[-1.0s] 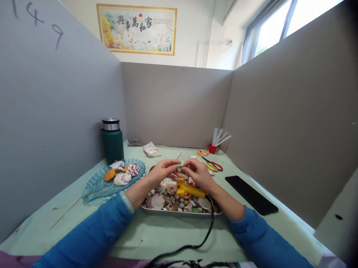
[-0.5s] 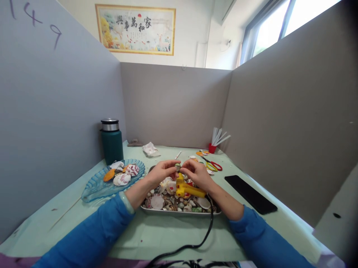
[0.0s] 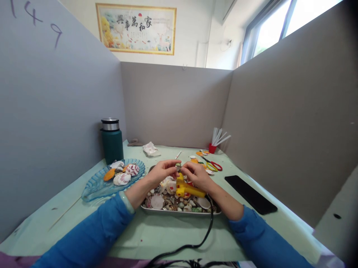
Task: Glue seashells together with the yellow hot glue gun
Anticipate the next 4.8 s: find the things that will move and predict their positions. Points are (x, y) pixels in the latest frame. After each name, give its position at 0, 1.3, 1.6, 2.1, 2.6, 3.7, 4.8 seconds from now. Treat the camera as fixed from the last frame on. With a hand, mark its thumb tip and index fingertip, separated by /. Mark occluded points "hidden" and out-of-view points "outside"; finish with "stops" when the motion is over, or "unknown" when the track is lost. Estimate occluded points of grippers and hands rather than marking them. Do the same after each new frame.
yellow hot glue gun: (186, 189) (186, 189) (186, 189) (186, 189) (186, 189) (191, 157) (192, 159)
small green seashell piece: (178, 166) (179, 166) (179, 166) (179, 166) (178, 165) (168, 157) (170, 158)
left hand: (179, 169)/(182, 162) (181, 169)/(183, 163) (181, 170)/(183, 163) (181, 170)/(183, 164) (180, 167)/(181, 162) (170, 160)/(169, 156) (171, 157)/(172, 157)
right hand: (182, 169)/(185, 175) (181, 171)/(186, 177) (182, 171)/(186, 177) (181, 171)/(186, 178) (179, 172)/(185, 177) (189, 165)/(189, 166) (190, 165)/(186, 169)

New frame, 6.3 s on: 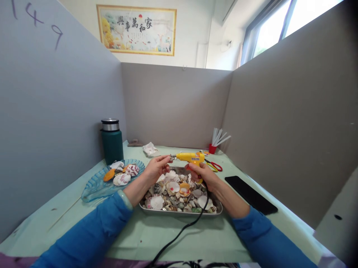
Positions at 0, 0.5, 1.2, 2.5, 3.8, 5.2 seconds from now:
yellow hot glue gun: (192, 159) (192, 159) (193, 159) (192, 159) (177, 186) (178, 188)
small green seashell piece: (171, 159) (170, 158) (171, 159) (171, 159) (172, 160) (180, 170)
left hand: (171, 158)/(172, 158) (171, 158)/(172, 157) (171, 159)/(172, 159) (172, 160)/(171, 158) (172, 160)/(172, 158) (181, 172)/(178, 168)
right hand: (190, 164)/(186, 169) (189, 165)/(192, 173) (189, 164)/(190, 172) (188, 165)/(187, 170) (180, 185)/(179, 179) (183, 172)/(188, 178)

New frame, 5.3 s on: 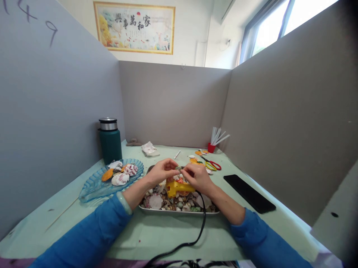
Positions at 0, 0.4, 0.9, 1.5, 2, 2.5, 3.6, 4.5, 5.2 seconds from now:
yellow hot glue gun: (177, 188) (177, 188) (179, 174) (189, 157) stops
small green seashell piece: (179, 169) (175, 164) (162, 155) (167, 157) stops
left hand: (180, 172)/(177, 167) (176, 165)/(173, 162) (164, 155)/(161, 153) (167, 158)/(167, 154) (169, 158)/(169, 157) stops
right hand: (182, 171)/(186, 177) (181, 172)/(183, 178) (182, 175)/(181, 173) (186, 166)/(185, 166) (186, 168)/(184, 168) (187, 167)/(184, 167) (187, 166)/(186, 167) stops

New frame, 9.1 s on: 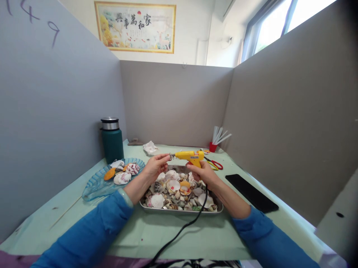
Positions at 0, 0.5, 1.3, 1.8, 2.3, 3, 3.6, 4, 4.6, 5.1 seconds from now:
yellow hot glue gun: (192, 157) (192, 157) (191, 158) (191, 157) (192, 157) (176, 190) stops
small green seashell piece: (170, 157) (170, 157) (169, 157) (170, 158) (168, 156) (171, 156) (181, 167) (181, 168) (181, 168) (180, 165)
left hand: (171, 157)/(172, 156) (170, 156)/(171, 156) (169, 156)/(170, 156) (171, 157)/(171, 157) (168, 155)/(168, 156) (170, 156)/(171, 156) (178, 168)/(180, 165) (179, 169)/(181, 168) (179, 171)/(180, 169) (178, 167)/(180, 163)
right hand: (188, 165)/(190, 168) (188, 165)/(190, 169) (188, 166)/(191, 171) (188, 165)/(189, 169) (189, 165)/(191, 169) (180, 183)/(178, 179) (182, 174)/(182, 161) (183, 173)/(181, 165) (183, 173)/(180, 166) (184, 173)/(184, 157)

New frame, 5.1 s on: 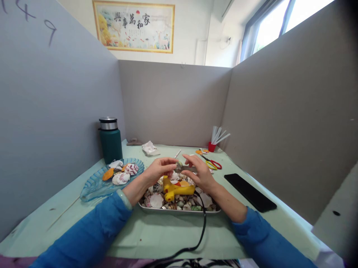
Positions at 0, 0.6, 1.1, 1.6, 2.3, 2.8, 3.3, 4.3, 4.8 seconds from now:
yellow hot glue gun: (176, 190) (176, 190) (176, 190) (176, 190) (191, 156) (195, 158) stops
small green seashell piece: (179, 165) (179, 167) (159, 156) (120, 173) stops
dark-speckled scallop shell: (158, 188) (158, 188) (158, 188) (158, 188) (158, 188) (160, 175) (169, 172) hidden hidden
left hand: (177, 167)/(179, 163) (178, 170)/(180, 165) (160, 159)/(160, 156) (129, 154)/(127, 156) (157, 178)/(158, 177) (161, 177)/(167, 174) (171, 172)/(176, 170) (162, 186)/(165, 190) (157, 192)/(159, 194)
right hand: (183, 172)/(182, 157) (186, 169)/(182, 167) (186, 168)/(184, 170) (181, 177)/(182, 178) (192, 164)/(188, 158) (188, 167)/(186, 164) stops

